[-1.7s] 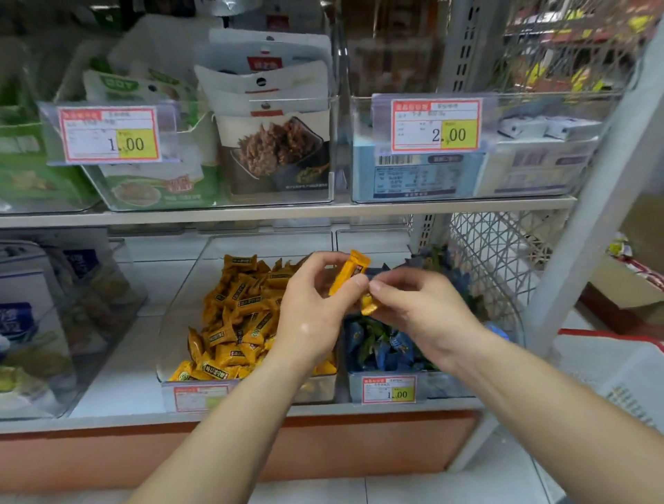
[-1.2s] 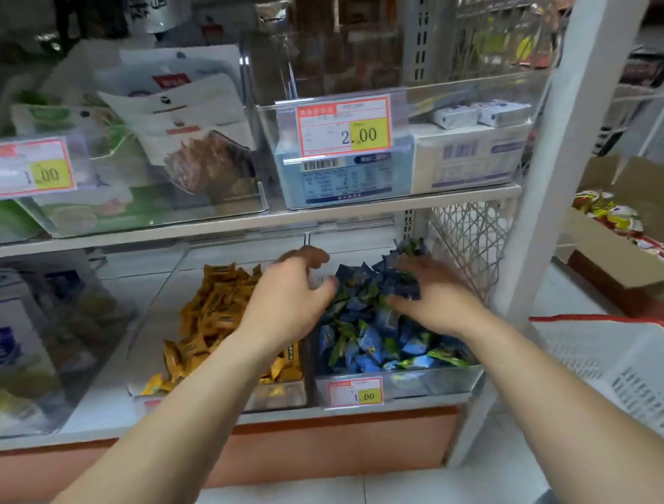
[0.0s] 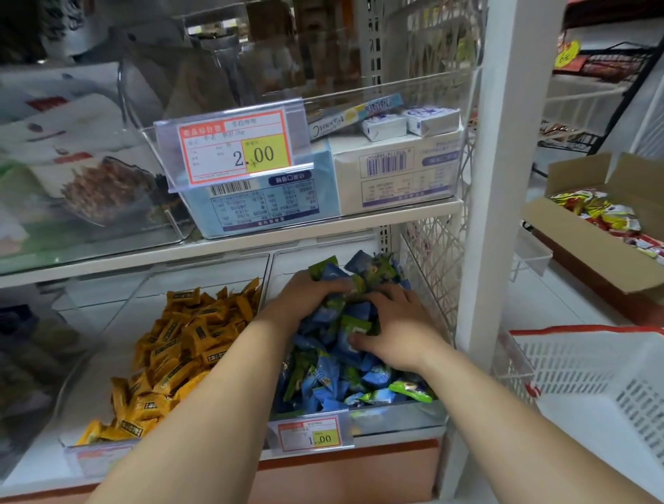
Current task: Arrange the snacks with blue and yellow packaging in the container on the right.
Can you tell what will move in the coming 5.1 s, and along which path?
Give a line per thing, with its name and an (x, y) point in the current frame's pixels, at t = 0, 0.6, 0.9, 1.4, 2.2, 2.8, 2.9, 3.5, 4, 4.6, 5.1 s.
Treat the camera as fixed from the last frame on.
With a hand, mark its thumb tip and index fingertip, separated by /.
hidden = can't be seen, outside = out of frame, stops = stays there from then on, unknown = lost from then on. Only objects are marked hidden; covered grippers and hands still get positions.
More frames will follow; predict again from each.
yellow wrapped candy: hidden (372, 309) (375, 291) (305, 284) hidden hidden hidden hidden hidden hidden hidden
blue and green wrapped candy: hidden hidden hidden hidden (425, 362) (418, 373) (418, 373) hidden hidden hidden hidden
yellow wrapped candy: hidden hidden hidden hidden hidden hidden hidden hidden hidden (365, 343) (409, 337)
left hand: (353, 286)/(346, 285) (349, 308)/(346, 291) (345, 289)/(345, 268) (314, 288)/(308, 281) (444, 382)/(429, 338) (333, 316)/(331, 297) (376, 337)/(381, 324) (334, 337)/(347, 334) (372, 380)/(371, 369) (366, 344)/(366, 333) (378, 363)/(374, 348)
right hand: (347, 338)/(361, 295) (363, 314)/(354, 295) (366, 291)/(360, 292) (356, 312)/(356, 277) (446, 379)/(460, 378) (424, 394)/(440, 346) (423, 394)/(438, 347) (356, 398)/(358, 393) (381, 383)/(402, 410) (381, 367)/(384, 324) (408, 346)/(406, 339)

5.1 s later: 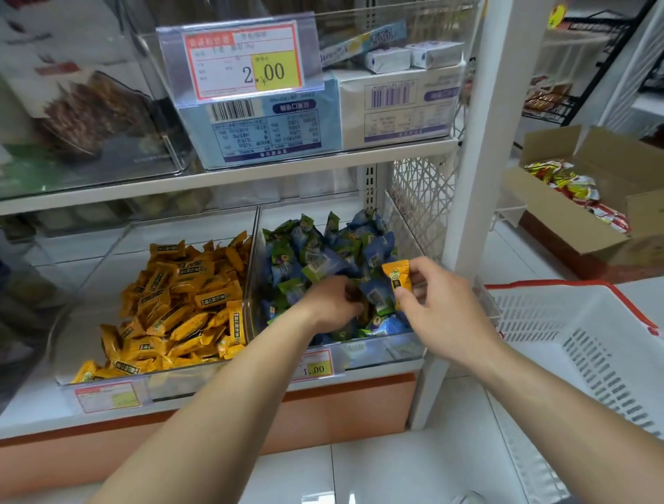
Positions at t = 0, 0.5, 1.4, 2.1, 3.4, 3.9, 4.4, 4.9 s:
yellow wrapped candy: (397, 277) (384, 289) (225, 248) hidden hidden hidden hidden hidden
yellow wrapped candy: hidden (354, 289) (243, 281) hidden hidden hidden hidden hidden
yellow wrapped candy: hidden hidden hidden hidden hidden (333, 329) (332, 333) (299, 278)
left hand: (365, 307)/(361, 295) (362, 289)/(358, 266) (245, 250)/(239, 232) (299, 366)/(299, 353) (298, 358)/(296, 341) (304, 349)/(301, 337) (305, 348)/(305, 338) (304, 290)/(305, 258)
right hand: (397, 285)/(395, 279) (385, 291)/(382, 280) (333, 270)/(326, 261) (334, 391)/(333, 360) (316, 359)/(327, 335) (333, 312)/(325, 302) (337, 331)/(333, 328) (307, 276)/(310, 273)

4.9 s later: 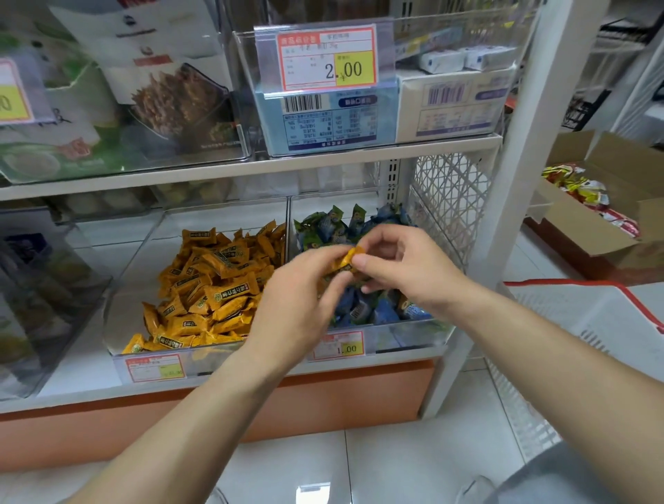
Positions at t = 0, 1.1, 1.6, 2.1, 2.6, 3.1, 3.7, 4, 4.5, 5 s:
yellow wrapped candy: hidden hidden (367, 312) (262, 261) hidden hidden hidden hidden hidden hidden
yellow wrapped candy: hidden hidden hidden hidden hidden hidden (410, 282) (410, 276) (409, 283) (389, 246)
left hand: (349, 271)/(349, 243) (306, 326)/(283, 288) (301, 315)/(283, 306) (271, 265)/(262, 247) (387, 288)/(382, 272) (421, 287)/(410, 249) (379, 278)/(371, 275) (420, 287)/(411, 277) (415, 301)/(405, 290) (399, 262)/(390, 244)
right hand: (352, 259)/(355, 256) (373, 360)/(360, 322) (372, 319)/(355, 310) (346, 283)/(344, 264) (408, 309)/(415, 289) (405, 299)/(414, 300) (403, 309)/(412, 317) (402, 302)/(405, 311) (403, 306)/(408, 318) (414, 292)/(416, 261)

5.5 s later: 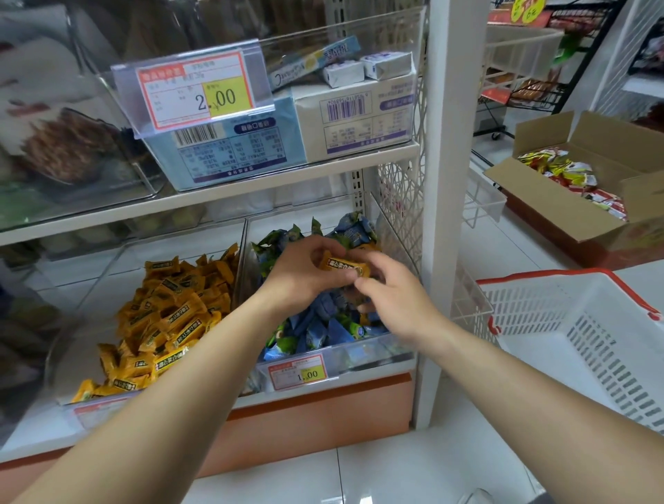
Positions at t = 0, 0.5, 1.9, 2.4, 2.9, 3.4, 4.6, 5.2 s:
yellow wrapped candy: (344, 266) (405, 299) (420, 304) (417, 304) (421, 305) (418, 305) (344, 279) (318, 258)
handful of yellow candies: (364, 248) (364, 248) (364, 248) (364, 248) (378, 257) (380, 262) (294, 258) (241, 266)
left hand: (356, 272)/(347, 252) (373, 321)/(366, 301) (393, 269)/(394, 255) (342, 287)/(347, 291) (378, 274)/(368, 257) (382, 279)/(378, 252) (319, 239)/(325, 244) (276, 243)/(281, 246)
right hand: (353, 275)/(342, 250) (404, 301)/(401, 294) (406, 310)/(409, 299) (402, 309)/(407, 302) (405, 312)/(409, 303) (404, 310)/(406, 303) (334, 284)/(334, 268) (312, 262)/(309, 250)

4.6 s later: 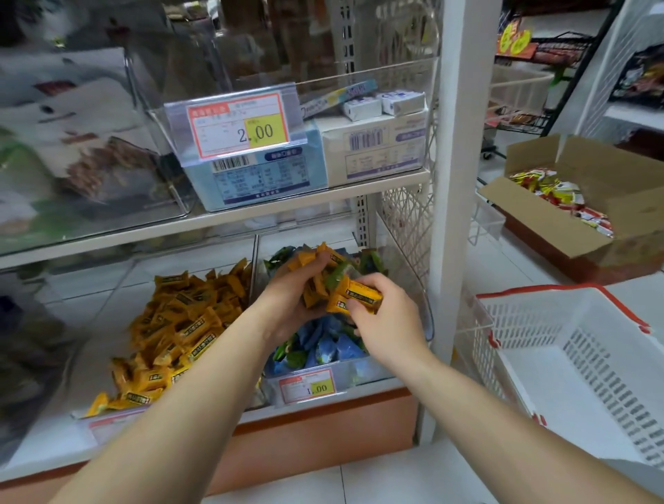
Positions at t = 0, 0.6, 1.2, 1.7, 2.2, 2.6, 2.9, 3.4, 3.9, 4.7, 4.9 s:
yellow wrapped candy: (359, 294) (338, 274) (190, 291) hidden hidden hidden hidden hidden hidden hidden hidden
handful of yellow candies: (315, 274) (280, 281) (161, 292) hidden hidden hidden hidden hidden hidden hidden hidden
yellow wrapped candy: hidden hidden hidden hidden hidden hidden (324, 269) (283, 290) (282, 299) (266, 295) (265, 298)
left hand: (332, 255)/(336, 260) (294, 259)/(297, 262) (176, 294)/(149, 270) (228, 343)/(232, 302) (217, 310)/(207, 284) (272, 314)/(268, 291) (276, 294)/(266, 266) (286, 296)/(282, 279) (285, 305)/(283, 290) (267, 300)/(266, 286) (267, 303)/(265, 293)
right hand: (347, 298)/(347, 283) (327, 277)/(324, 266) (186, 304)/(185, 277) (233, 306)/(235, 276) (274, 296)/(273, 282) (334, 292)/(327, 284) (330, 255)/(320, 250) (349, 298)/(360, 285) (333, 321)/(342, 285) (342, 277)/(342, 274) (365, 333)/(353, 321)

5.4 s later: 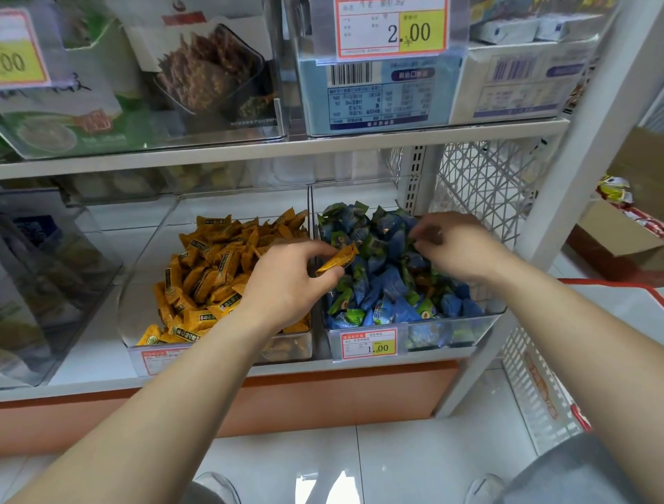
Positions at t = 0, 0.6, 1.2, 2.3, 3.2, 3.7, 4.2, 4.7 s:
yellow wrapped candy: (337, 259) (337, 260) (333, 263) (307, 213) hidden hidden hidden hidden
few yellow wrapped candies: hidden hidden (417, 264) (333, 231) hidden hidden hidden hidden
left hand: (342, 263)/(337, 249) (344, 266)/(337, 249) (339, 268)/(336, 254) (311, 218)/(319, 201) (271, 234)/(247, 199) (407, 298)/(390, 251) (399, 298)/(388, 281) (403, 293)/(390, 284)
right hand: (416, 242)/(408, 233) (425, 305)/(411, 267) (407, 294)/(407, 275) (327, 205)/(326, 211) (410, 229)/(412, 229) (396, 285)/(392, 282) (390, 291)/(391, 283) (388, 288)/(388, 270)

